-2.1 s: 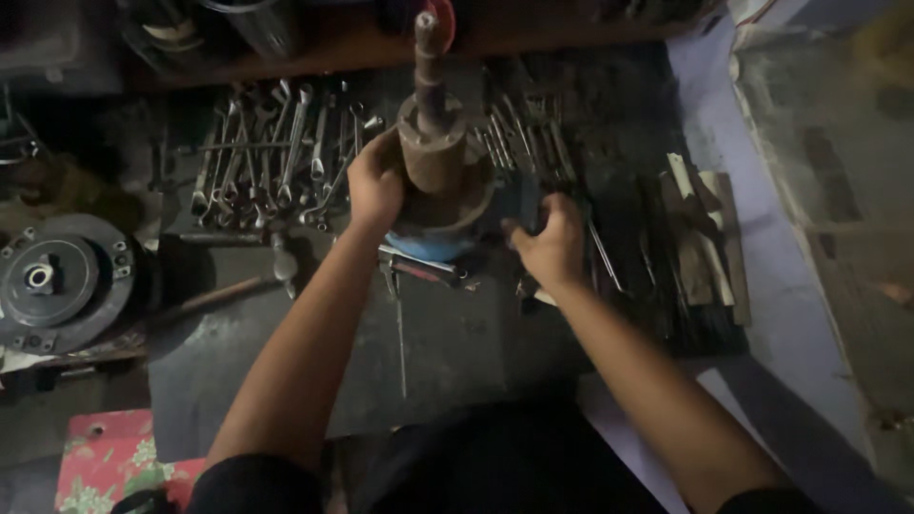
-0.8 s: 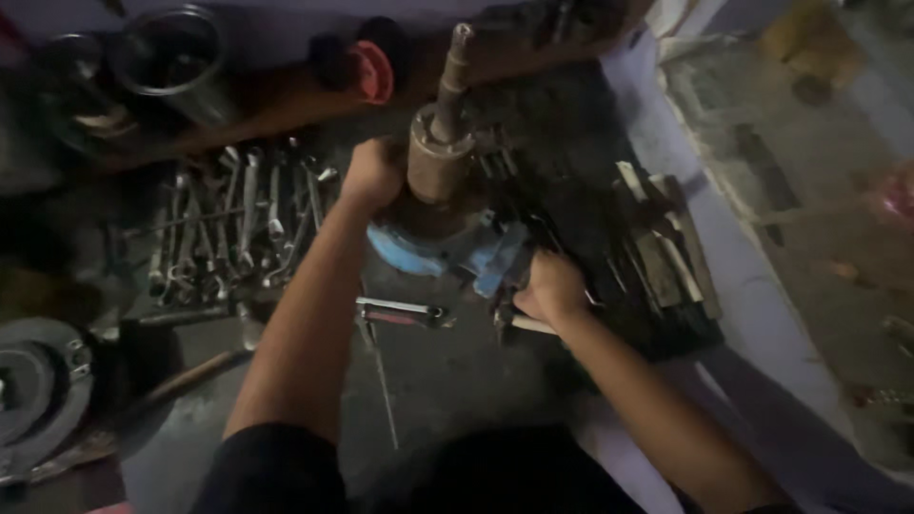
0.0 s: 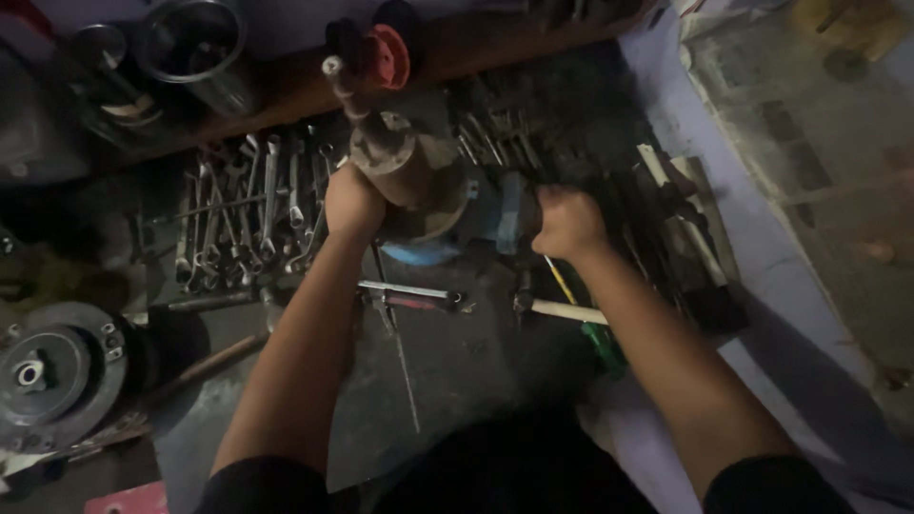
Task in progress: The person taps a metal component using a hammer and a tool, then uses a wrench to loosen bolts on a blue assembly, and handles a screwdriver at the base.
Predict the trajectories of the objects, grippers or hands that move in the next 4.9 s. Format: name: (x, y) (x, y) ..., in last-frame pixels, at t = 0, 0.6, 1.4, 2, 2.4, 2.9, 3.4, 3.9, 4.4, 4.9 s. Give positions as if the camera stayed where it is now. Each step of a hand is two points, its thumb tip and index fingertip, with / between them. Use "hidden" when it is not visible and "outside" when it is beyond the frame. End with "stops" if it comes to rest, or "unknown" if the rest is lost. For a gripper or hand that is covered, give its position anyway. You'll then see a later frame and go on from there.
long silver ring wrench: (588, 247) (588, 247) (588, 247) (588, 255) (585, 234) (548, 218) (531, 224) (528, 229) (538, 202) (536, 202)
left hand: (380, 168)/(374, 167) (393, 147)/(388, 148) (388, 147)/(385, 152) (385, 148)/(383, 153) (385, 148)/(383, 151) (368, 78)/(370, 50) (423, 94)/(410, 73) (423, 97)/(412, 78) (417, 97)/(409, 90) (413, 96)/(407, 90)
right hand: (542, 230)/(539, 204) (525, 277)/(539, 240) (578, 273)/(593, 242) (583, 265)/(594, 232) (577, 229)/(581, 224) (542, 211)/(542, 207) (519, 213)/(519, 229) (511, 219)/(517, 224) (528, 190)/(528, 190) (526, 196)/(528, 195)

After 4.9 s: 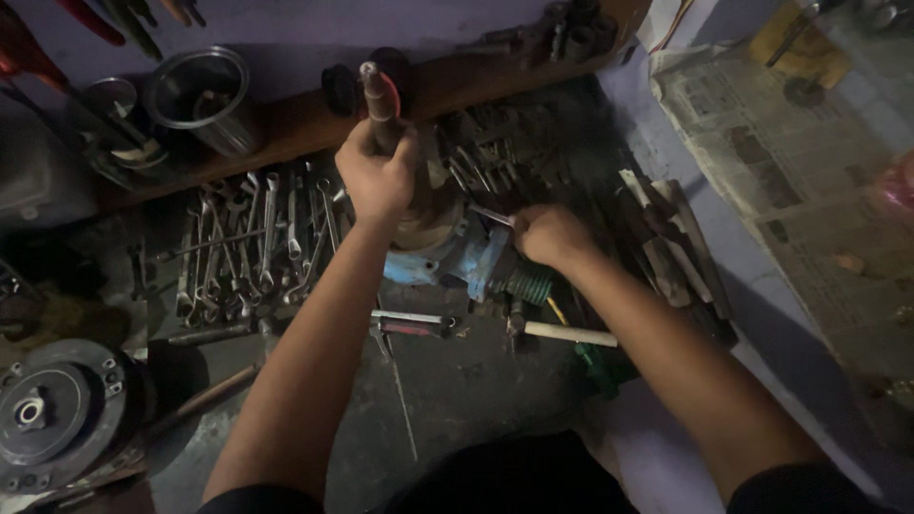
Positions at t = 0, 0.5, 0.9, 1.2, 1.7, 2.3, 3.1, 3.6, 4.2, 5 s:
blue pump assembly with rusty shaft: (426, 230) (422, 226) (426, 229) (424, 232) (424, 230) (401, 218) (421, 224) stops
long silver ring wrench: (526, 226) (528, 216) (532, 218) (530, 218) (530, 212) (510, 187) (527, 224) (526, 216) (527, 198) (520, 176)
left hand: (407, 132)/(402, 128) (412, 142)/(413, 135) (440, 223)/(358, 166) (440, 227)/(364, 189) (431, 230)/(373, 185) (416, 225)/(372, 178) (432, 225)/(370, 173) (438, 227)/(364, 177) stops
right hand: (516, 222)/(518, 221) (518, 218)/(520, 218) (520, 215)/(528, 224) (517, 217)/(527, 226) (520, 211)/(533, 219) (501, 187)/(508, 187) (516, 215)/(527, 232) (512, 206)/(524, 221) (519, 200)/(524, 202) (511, 175)/(511, 167)

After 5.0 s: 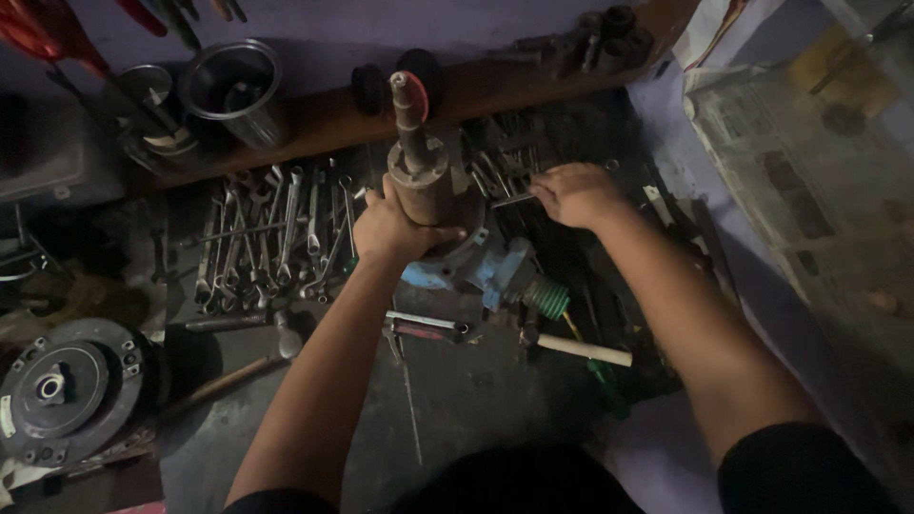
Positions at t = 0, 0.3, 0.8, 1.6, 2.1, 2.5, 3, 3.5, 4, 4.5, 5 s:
long silver ring wrench: (544, 191) (546, 189) (539, 183) (537, 225) (534, 232) (533, 241) (543, 243) (546, 244) (544, 245) (543, 244) (545, 226)
left hand: (461, 238)/(389, 182) (460, 239)/(389, 182) (458, 239)/(390, 175) (460, 238)/(392, 179) (461, 235)/(394, 182) (459, 242)/(400, 189) (452, 243)/(401, 187) (454, 239)/(392, 190) (455, 241)/(400, 194) (456, 239)/(397, 190) (450, 238)/(409, 195)
right hand: (535, 190)/(536, 181) (518, 189)/(541, 186) (510, 181)/(534, 188) (518, 203)/(532, 227) (523, 219)/(528, 232) (525, 229)/(529, 235) (533, 225)/(534, 239) (529, 227)/(541, 251) (526, 229)/(537, 256) (525, 228)/(535, 250) (521, 211)/(540, 228)

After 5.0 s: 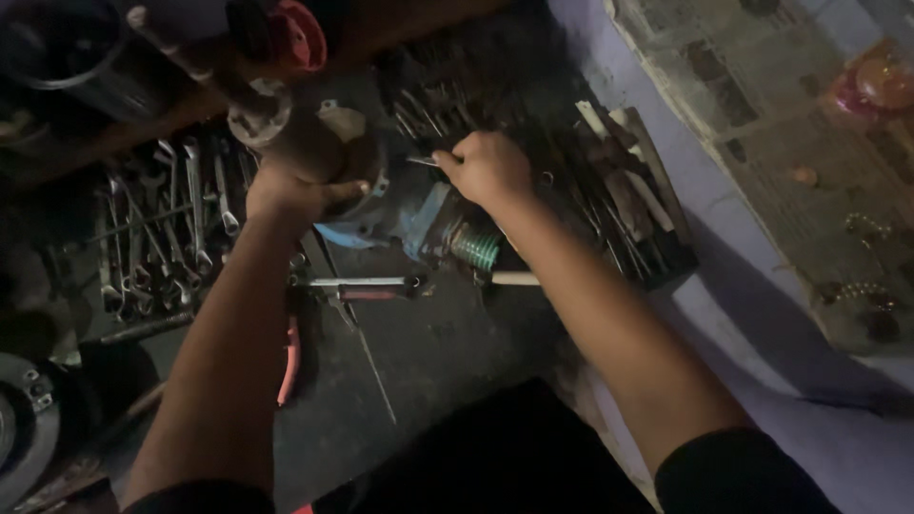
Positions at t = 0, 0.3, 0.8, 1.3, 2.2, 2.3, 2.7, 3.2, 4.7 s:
long silver ring wrench: (464, 168) (464, 171) (467, 163) (460, 183) (465, 181) (465, 181) (467, 180) (465, 180) (472, 146)

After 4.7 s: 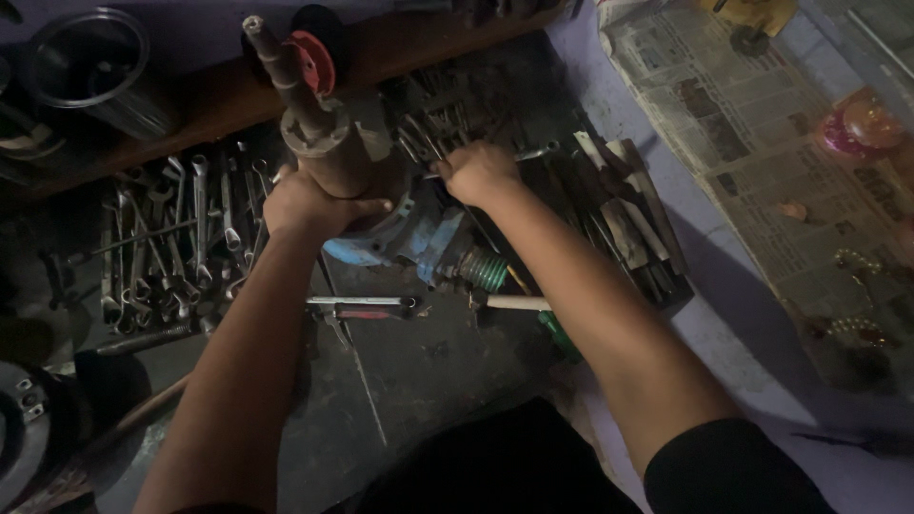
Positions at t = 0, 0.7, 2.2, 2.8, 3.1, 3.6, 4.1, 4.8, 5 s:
long silver ring wrench: (483, 163) (475, 172) (488, 199) (487, 200) (485, 202) (487, 203) (484, 206) (488, 198) (487, 196)
left hand: (388, 211)/(314, 176) (386, 214)/(318, 178) (393, 212)/(311, 176) (392, 216)/(310, 164) (393, 217)/(309, 157) (392, 216)/(310, 171) (390, 215)/(308, 159) stops
right hand: (438, 166)/(459, 175) (444, 167)/(454, 178) (440, 180)/(455, 194) (442, 187)/(456, 198) (441, 188)/(456, 196) (447, 194)/(432, 178) (432, 204)/(427, 181) (429, 208)/(421, 181) (441, 201)/(425, 184)

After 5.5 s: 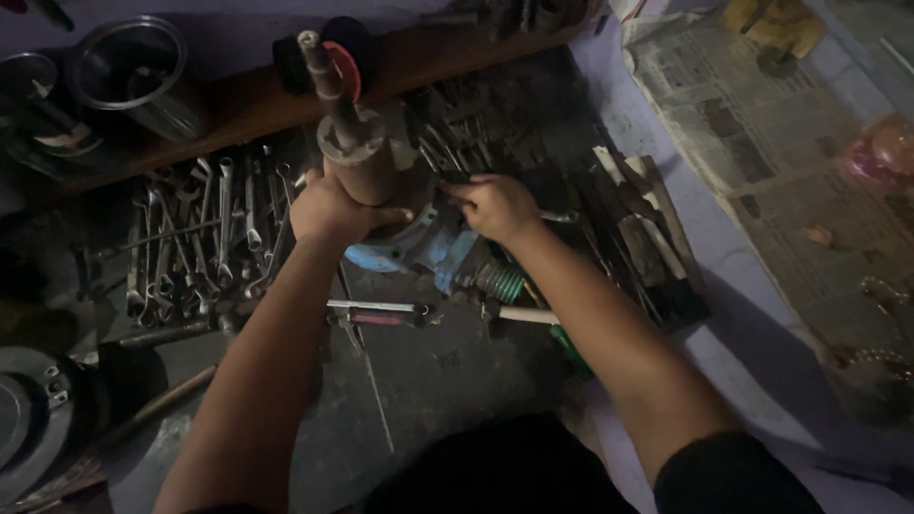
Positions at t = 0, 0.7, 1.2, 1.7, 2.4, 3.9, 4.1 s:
long silver ring wrench: (506, 206) (500, 218) (502, 214) (502, 214) (504, 218) (477, 216) hidden
right hand: (457, 202)/(438, 187) (459, 209)/(447, 198) (461, 207)/(444, 189) (458, 209)/(441, 185) (463, 220)/(449, 198) (467, 209)/(465, 194) (494, 259)/(485, 229)

